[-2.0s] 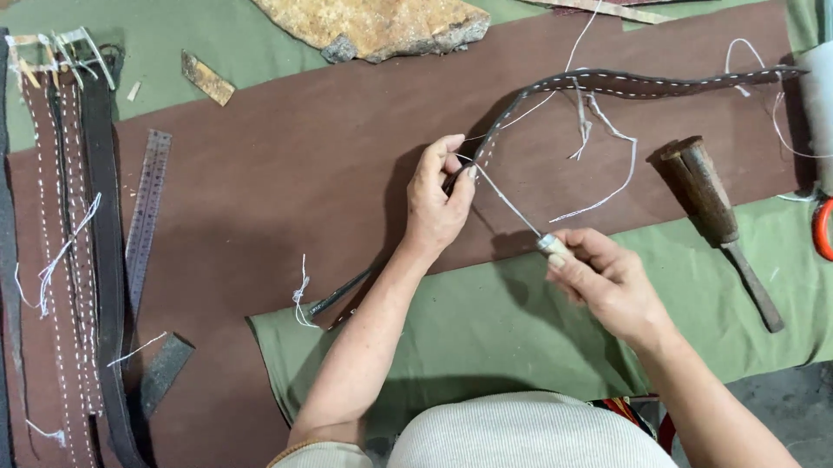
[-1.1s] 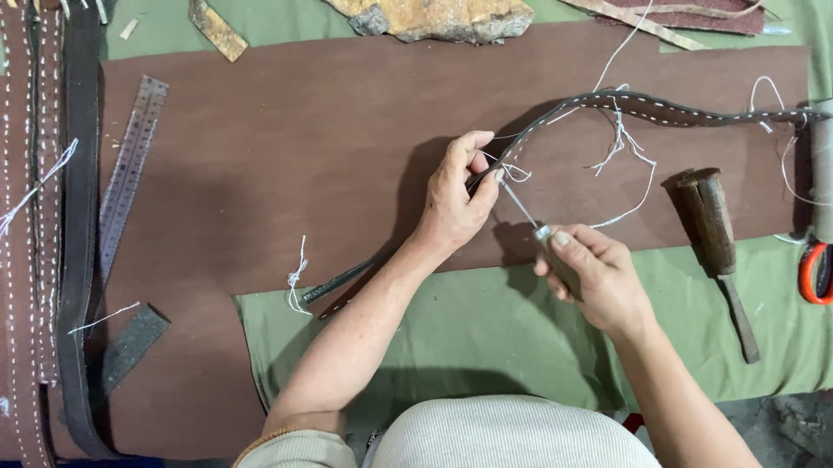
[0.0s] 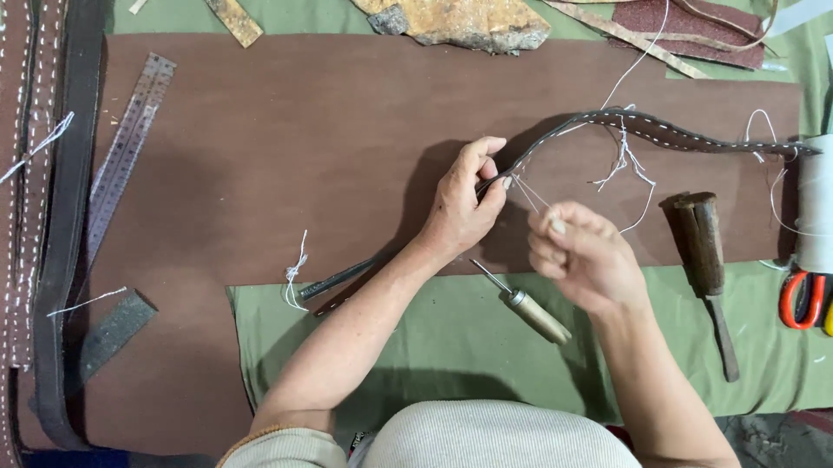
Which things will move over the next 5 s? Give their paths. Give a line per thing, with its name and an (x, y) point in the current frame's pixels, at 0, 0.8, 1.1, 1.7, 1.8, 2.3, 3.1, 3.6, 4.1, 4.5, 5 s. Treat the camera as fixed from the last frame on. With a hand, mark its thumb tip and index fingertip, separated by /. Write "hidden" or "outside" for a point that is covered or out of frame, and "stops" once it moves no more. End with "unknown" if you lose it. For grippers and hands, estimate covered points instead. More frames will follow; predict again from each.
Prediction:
brown leather strap with white stitching: (541, 143) (544, 140) (546, 133) (577, 178) (598, 192) (631, 177) (585, 203) (581, 204) (590, 194) (595, 189) (596, 182)
long white sewing thread: (531, 195) (658, 299) (685, 322) (693, 335) stops
left hand: (502, 182)/(500, 143) (500, 179)/(500, 143) (498, 177)/(503, 145) (516, 184)/(524, 137) (535, 194)/(550, 151) (545, 200)/(558, 158) (457, 256)/(458, 240) (445, 249)/(472, 246) (499, 230)/(484, 222) (519, 209)/(515, 199) (531, 197)/(537, 189)

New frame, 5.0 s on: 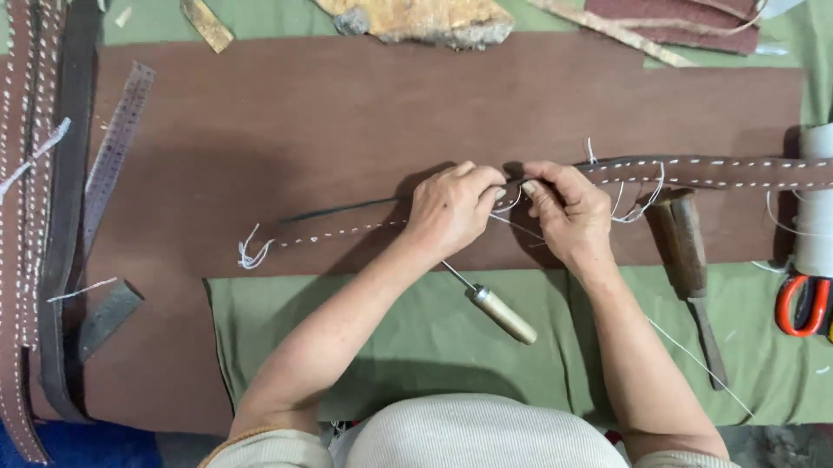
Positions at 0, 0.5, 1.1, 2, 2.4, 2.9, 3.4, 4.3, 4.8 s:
brown leather strap with white stitching: (560, 175) (548, 185) (548, 183) (547, 187) (551, 193) (570, 196) (557, 201) (576, 215) (607, 233)
wooden-handled stitching awl: (495, 307) (490, 301) (567, 261) (548, 280) (589, 303) (534, 248) (535, 253) (537, 261) (559, 275)
long white sewing thread: (664, 334) (664, 334) (664, 334) (664, 334) (664, 334) (664, 334) (686, 314) (731, 272) (731, 272)
left hand: (495, 192)/(501, 183) (483, 190)/(486, 201) (484, 189)/(487, 199) (488, 198)/(497, 191) (492, 197)/(497, 207) (514, 196)/(515, 204) (497, 209)/(502, 206) (529, 213)/(531, 213) (541, 235)/(547, 233)
right hand: (529, 180)/(527, 164) (484, 316)/(495, 286) (559, 272)/(566, 253) (548, 291)/(561, 281) (586, 320)/(587, 297) (507, 255)/(523, 259) unknown

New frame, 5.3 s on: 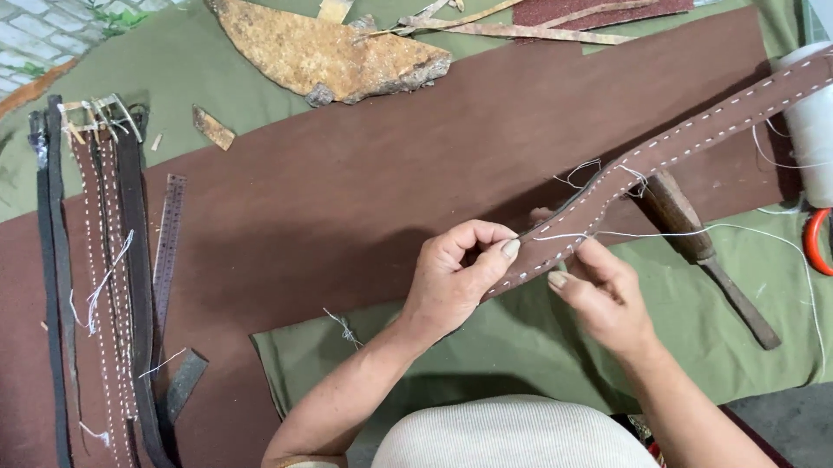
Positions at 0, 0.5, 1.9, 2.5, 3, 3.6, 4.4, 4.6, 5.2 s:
brown leather strap with white stitching: (568, 226) (592, 220) (594, 219) (593, 217) (589, 213) (599, 228) (596, 216) (602, 221) (564, 205)
left hand: (511, 246)/(515, 245) (528, 262)/(529, 259) (545, 259)/(542, 252) (541, 254)/(537, 259) (533, 256)/(526, 258) (530, 260)/(523, 256) (525, 247)/(523, 257) (532, 258)/(531, 259) (501, 226)/(513, 247)
right hand: (547, 274)/(542, 224) (576, 251)/(530, 238) (563, 235)/(545, 241) (554, 225)/(543, 235) (550, 219)/(535, 233) (548, 220)/(536, 226) (547, 208)/(526, 235) (550, 210)/(534, 227) (558, 266)/(550, 271)

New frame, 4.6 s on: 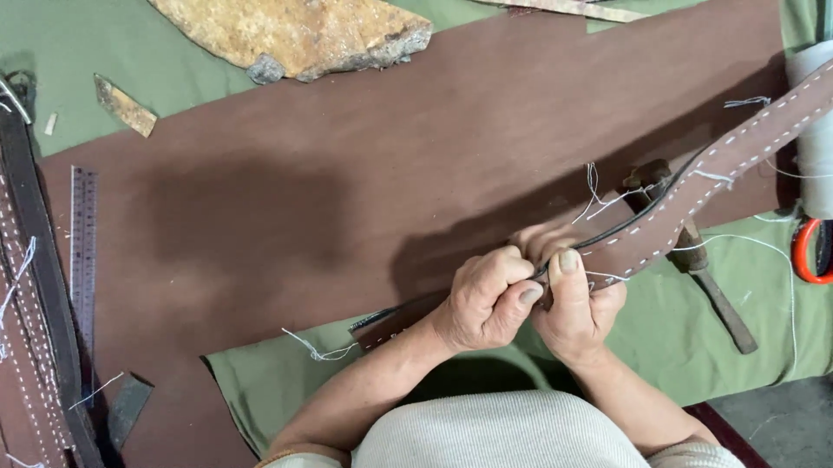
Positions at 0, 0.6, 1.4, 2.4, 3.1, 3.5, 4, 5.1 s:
brown leather strap with white stitching: (617, 250) (574, 230) (568, 275) (559, 241) (544, 238) (548, 232) (537, 278) (555, 176)
wooden-handled stitching awl: hidden (538, 264) (518, 323) hidden hidden hidden hidden hidden
long white sewing thread: (735, 235) (735, 235) (735, 235) (576, 262) (548, 247) (547, 267) (645, 338) (627, 349)
left hand: (532, 285)/(528, 281) (499, 251)/(512, 272) (480, 295)/(489, 311) (505, 284)/(508, 292) (516, 275)/(520, 285) (514, 278)/(517, 285) (515, 277)/(515, 280) (517, 285)/(519, 287)
right hand: (559, 237)/(539, 254) (546, 269)/(538, 273) (525, 340)/(512, 302) (552, 322)/(552, 314) (557, 270)/(553, 276) (569, 289)/(553, 282) (577, 250)/(547, 268) (523, 253)/(521, 268)

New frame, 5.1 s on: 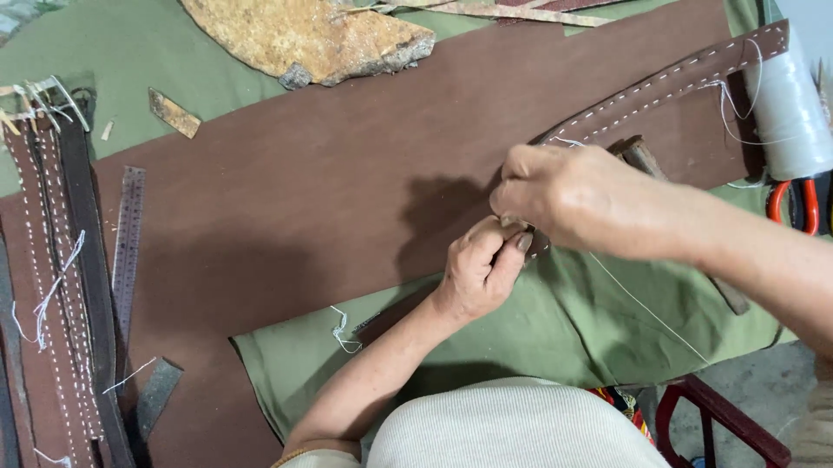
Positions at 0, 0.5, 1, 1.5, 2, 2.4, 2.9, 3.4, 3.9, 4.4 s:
brown leather strap with white stitching: (544, 140) (548, 209) (512, 170) (506, 175) (516, 186) (518, 187) (525, 189) (533, 194) (535, 201) (540, 213)
wooden-handled stitching awl: hidden hidden (498, 259) (494, 260) (521, 259) (525, 259) (519, 258) (527, 274) (545, 299) (550, 260)
long white sewing thread: (618, 282) (529, 196) (615, 96) (635, 112) (635, 112) (635, 112) (635, 112) (577, 94) stops
left hand: (518, 238)/(520, 243) (525, 246)/(528, 239) (472, 203)/(482, 215) (461, 203)/(472, 214) (464, 205)/(476, 209) (463, 204)/(478, 207) (482, 212)/(493, 209) (486, 218)/(493, 212) (488, 225)/(497, 214) (489, 238)/(499, 218)
right hand: (521, 205)/(520, 216) (538, 168)/(552, 163) (642, 199)/(640, 191) (492, 249)/(483, 249) (506, 273)/(524, 272) (509, 270)/(522, 261) (516, 267)/(511, 260) (525, 280)/(514, 279) (546, 273)/(512, 288) (534, 273)/(557, 249)

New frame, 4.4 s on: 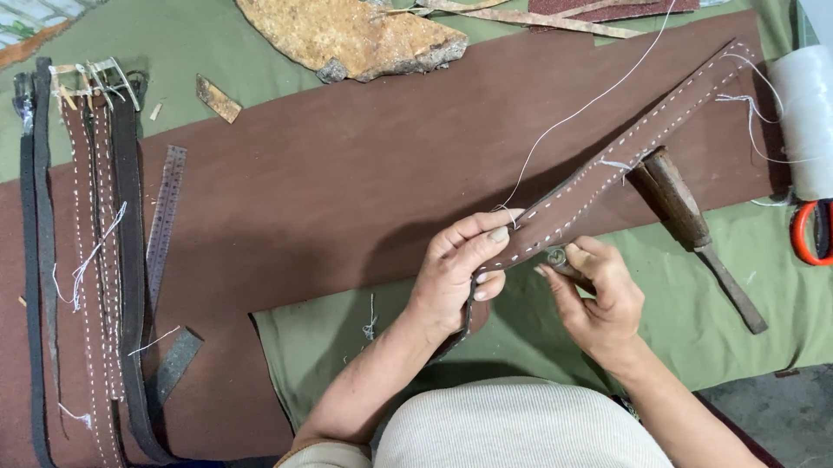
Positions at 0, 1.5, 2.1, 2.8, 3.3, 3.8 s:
brown leather strap with white stitching: (554, 212) (538, 199) (533, 192) (483, 158) (464, 149) (470, 147)
wooden-handled stitching awl: (562, 263) (547, 260) (539, 248) (566, 278) (761, 311) hidden
long white sewing thread: (599, 97) (582, 107) (576, 104) (512, 218) (605, 215) hidden
left hand: (504, 233)/(515, 216) (488, 215)/(495, 208) (488, 215)/(496, 204) (435, 177)/(444, 164) (420, 170)/(423, 159) (428, 164)/(438, 152)
right hand: (545, 274)/(570, 252) (534, 270)/(535, 253) (519, 257)/(534, 243) (561, 296)/(556, 269) (764, 329)/(746, 307) unknown

